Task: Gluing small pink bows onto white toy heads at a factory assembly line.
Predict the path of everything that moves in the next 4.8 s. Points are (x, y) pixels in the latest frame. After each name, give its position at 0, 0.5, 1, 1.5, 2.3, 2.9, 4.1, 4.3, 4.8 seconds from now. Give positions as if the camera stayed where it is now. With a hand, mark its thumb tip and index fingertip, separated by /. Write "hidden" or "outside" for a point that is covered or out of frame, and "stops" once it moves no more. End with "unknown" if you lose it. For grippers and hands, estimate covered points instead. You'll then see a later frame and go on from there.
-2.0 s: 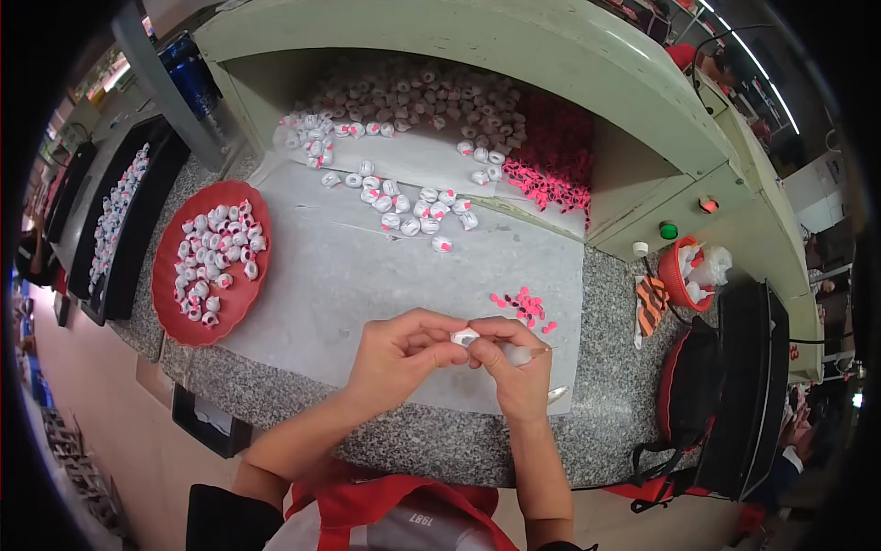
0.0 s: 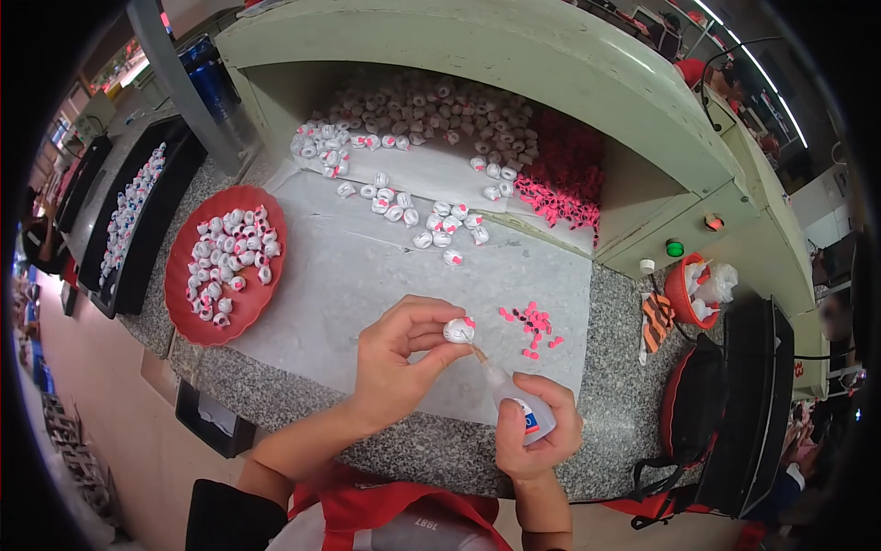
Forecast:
clear glue bottle: (523, 408) (525, 409) (529, 407) (560, 357) (533, 363) (530, 370) (488, 360) (510, 353) (526, 351)
white toy head: (460, 331) (460, 329) (460, 327) (447, 318) (472, 335) (480, 344) (420, 340) hidden hidden
white toy head: (423, 240) (423, 240) (423, 240) (423, 240) (423, 240) (423, 240) (423, 240) (423, 240) (443, 304)
left hand: (461, 346)/(458, 313) (457, 345)/(455, 310) (458, 349)/(453, 310) (451, 343)/(447, 305) (462, 350)/(472, 317) (468, 358)/(482, 332) (397, 341)/(400, 318) (304, 259)/(297, 235) (441, 316)/(449, 291)
right hand: (508, 402)/(521, 379) (507, 400)/(524, 378) (512, 399)/(532, 378) (552, 354)/(550, 337) (487, 350)/(492, 341) (483, 360)/(493, 341) (447, 354)/(456, 343) (466, 343)/(478, 325) (516, 368)/(539, 335)

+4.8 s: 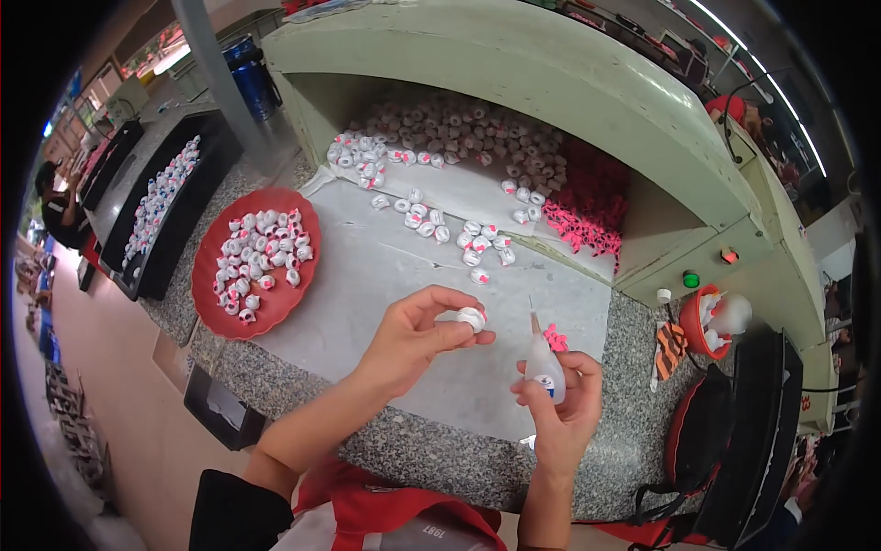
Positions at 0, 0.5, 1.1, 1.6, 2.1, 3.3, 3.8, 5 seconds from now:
clear glue bottle: (544, 369) (534, 420) (533, 422) (536, 425) (542, 423) (565, 363) (550, 384) (546, 383)
white toy head: (471, 320) (479, 339) (475, 340) (481, 343) (479, 340) (487, 345) (506, 362) (502, 367)
small pink bow: hidden hidden hidden hidden hidden (530, 347) (511, 366) (503, 360)
left hand: (467, 330)/(476, 307) (475, 358)/(478, 323) (472, 358)/(476, 325) (475, 362)/(480, 326) (473, 364)/(474, 324) (481, 366)/(486, 331) (488, 380)/(504, 348) (483, 384)/(491, 358)
right hand: (533, 385)/(557, 355) (519, 414)/(537, 393) (519, 413)/(536, 393) (520, 415)/(540, 394) (528, 415)/(546, 394) (532, 355)/(536, 349) (507, 373)/(520, 363) (501, 377)/(511, 361)

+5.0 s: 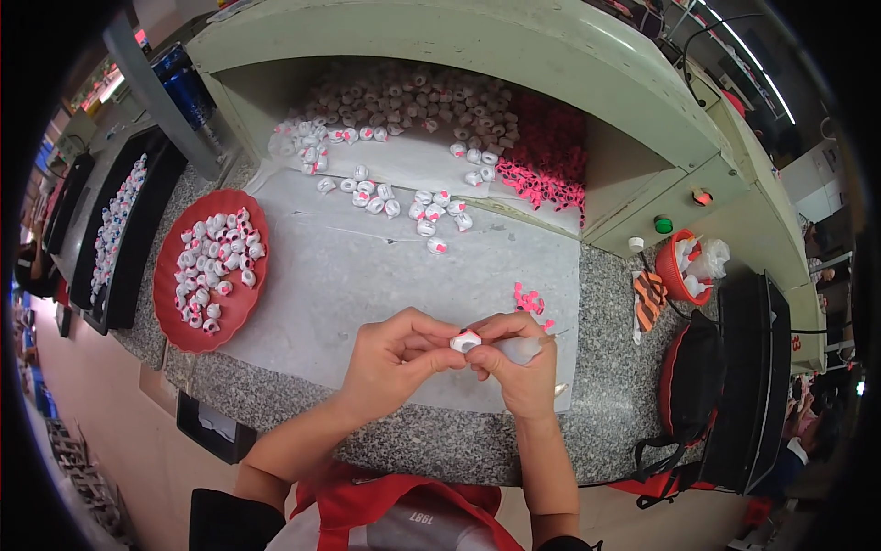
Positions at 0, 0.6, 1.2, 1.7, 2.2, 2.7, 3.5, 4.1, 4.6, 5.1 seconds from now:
clear glue bottle: (518, 350) (522, 336) (530, 330) (476, 308) (563, 337) (502, 398) (506, 395) (510, 396) (573, 317) (535, 316)
white toy head: (436, 245) (436, 245) (426, 310) (386, 291) (404, 320) (434, 327) (434, 326) (431, 324) (433, 321) (440, 324)
left hand: (451, 361)/(455, 332) (263, 262)/(261, 241) (406, 280)/(421, 282) (400, 301)/(405, 280) (415, 335)/(413, 305) (432, 346)/(426, 305) (433, 344)/(431, 307) (430, 344)/(429, 305) (431, 342)/(430, 305) (437, 341)/(437, 308)
right hand: (469, 350)/(477, 332) (483, 327)/(488, 314) (490, 329)/(515, 303) (467, 320)/(482, 292) (544, 337)/(560, 314) (486, 395)/(497, 367) (486, 390)/(496, 365) (493, 390)/(502, 368) (563, 319)/(560, 306) (526, 315)/(538, 304)

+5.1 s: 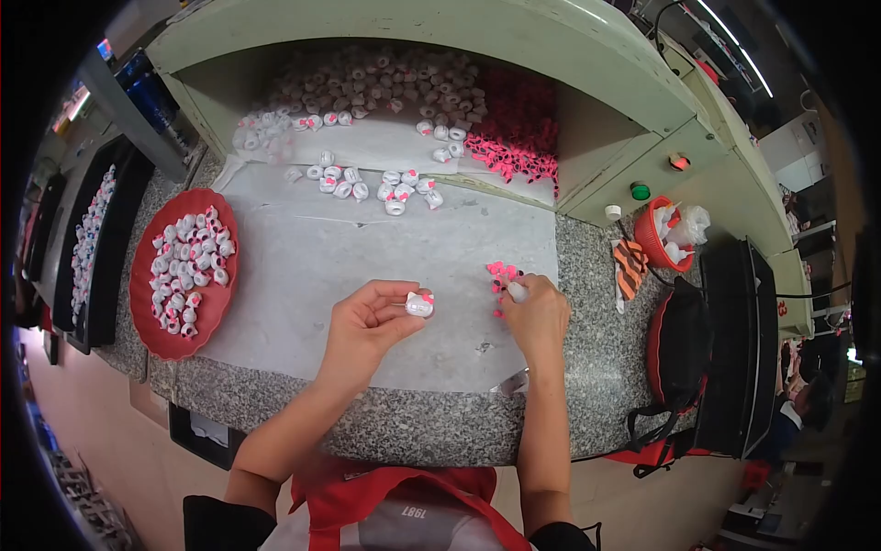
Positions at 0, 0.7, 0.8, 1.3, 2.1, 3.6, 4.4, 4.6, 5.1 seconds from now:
clear glue bottle: (518, 291) (488, 333) (486, 336) (487, 328) (483, 327) (484, 317) (493, 375) stops
white toy head: (328, 185) (328, 185) (328, 185) (328, 185) (328, 185) hidden (411, 302) stops
left hand: (418, 322)/(415, 288) (424, 320)/(422, 292) (422, 322)/(422, 293) (424, 328)/(430, 297) (421, 320)/(429, 298) (333, 197)/(331, 178) (413, 319)/(407, 286) stops
right hand: (508, 290)/(520, 279) (450, 326)/(449, 311) (438, 333)/(439, 319) (443, 323)/(452, 307) (442, 324)/(443, 314) (455, 324)/(471, 293) (471, 370)/(492, 343) (471, 368)/(492, 341) (468, 370)/(483, 347)

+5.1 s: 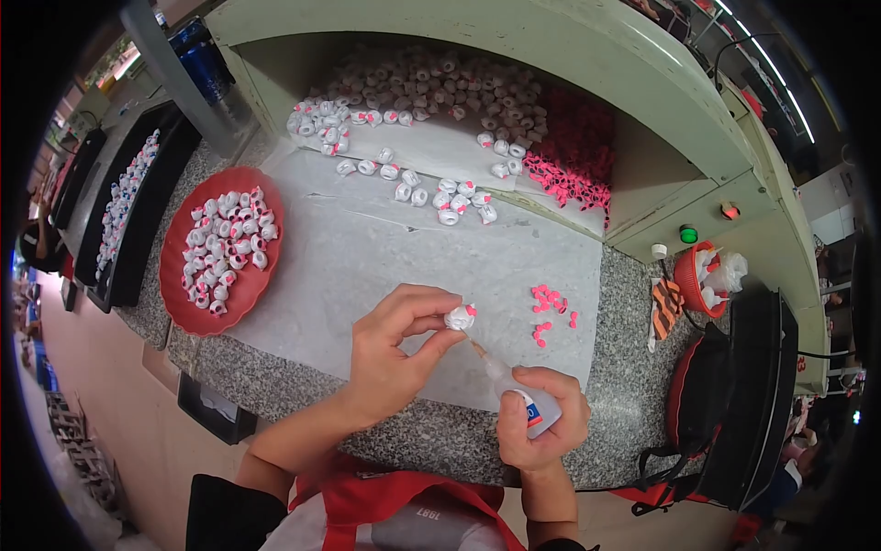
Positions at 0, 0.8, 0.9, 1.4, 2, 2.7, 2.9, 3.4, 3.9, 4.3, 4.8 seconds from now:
clear glue bottle: (527, 401) (533, 403) (533, 403) (533, 399) (552, 334) (565, 332) (553, 353) (534, 357) (530, 362) (534, 360) (500, 354)
white toy head: (460, 317) (466, 319) (468, 320) (469, 320) (476, 330) (471, 324) (472, 325) (492, 346) (486, 341) (493, 340) (418, 321)
small pink bow: hidden hidden hidden hidden (537, 330) (521, 332) (515, 333) (484, 351) (488, 346) (490, 332) hidden
left hand: (452, 333)/(456, 302) (454, 337)/(456, 299) (454, 338)/(457, 300) (454, 339)/(455, 300) (461, 346)/(464, 313) (459, 338)/(461, 305) (463, 339)/(466, 308) (474, 364)/(488, 333) (471, 347)/(481, 324) (470, 347)/(474, 316) (396, 321)/(396, 301)
right hand: (505, 393)/(523, 372) (513, 396)/(529, 374) (512, 396)/(528, 375) (519, 390)/(531, 368) (537, 344)/(551, 330) (550, 333)/(556, 320) (520, 342)/(526, 329) (492, 356)/(512, 347) (484, 355)/(493, 337) (483, 354)/(499, 328) (463, 343)/(474, 335)

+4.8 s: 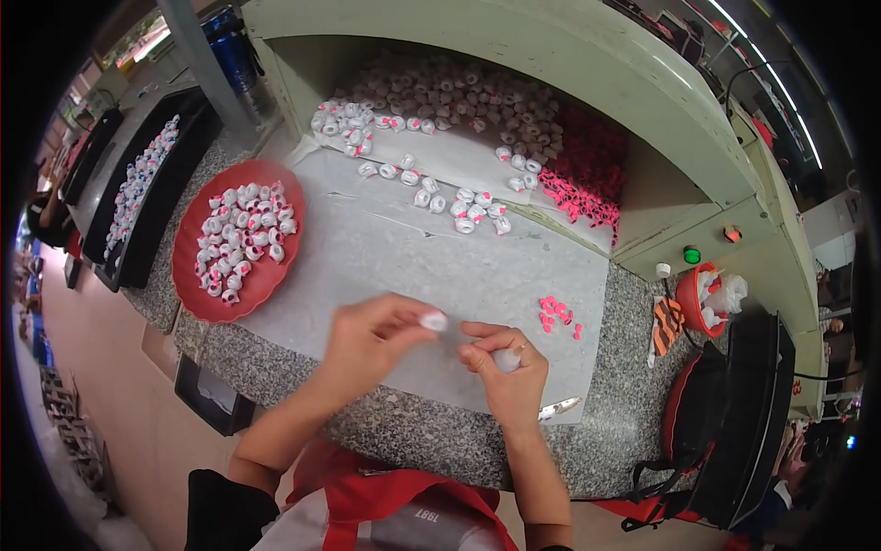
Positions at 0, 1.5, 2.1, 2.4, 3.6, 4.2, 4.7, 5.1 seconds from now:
clear glue bottle: (507, 360) (529, 398) (531, 399) (535, 402) (562, 334) (533, 370) stops
white toy head: (421, 198) (472, 318) (471, 317) (474, 317) (479, 323) (488, 332) stops
left hand: (409, 321)/(410, 303) (466, 333)/(470, 299) (464, 333)/(471, 298) (464, 336)/(469, 299) (465, 342)/(471, 306) (479, 347)/(488, 318) (477, 350)/(490, 325) (474, 340)/(480, 310)
right hand: (471, 347)/(483, 340) (511, 388)/(533, 367) (513, 389)/(533, 371) (515, 392)/(534, 372) (549, 334)/(560, 324) (499, 349)/(505, 340) (491, 354)/(501, 338) (491, 351)/(504, 333)

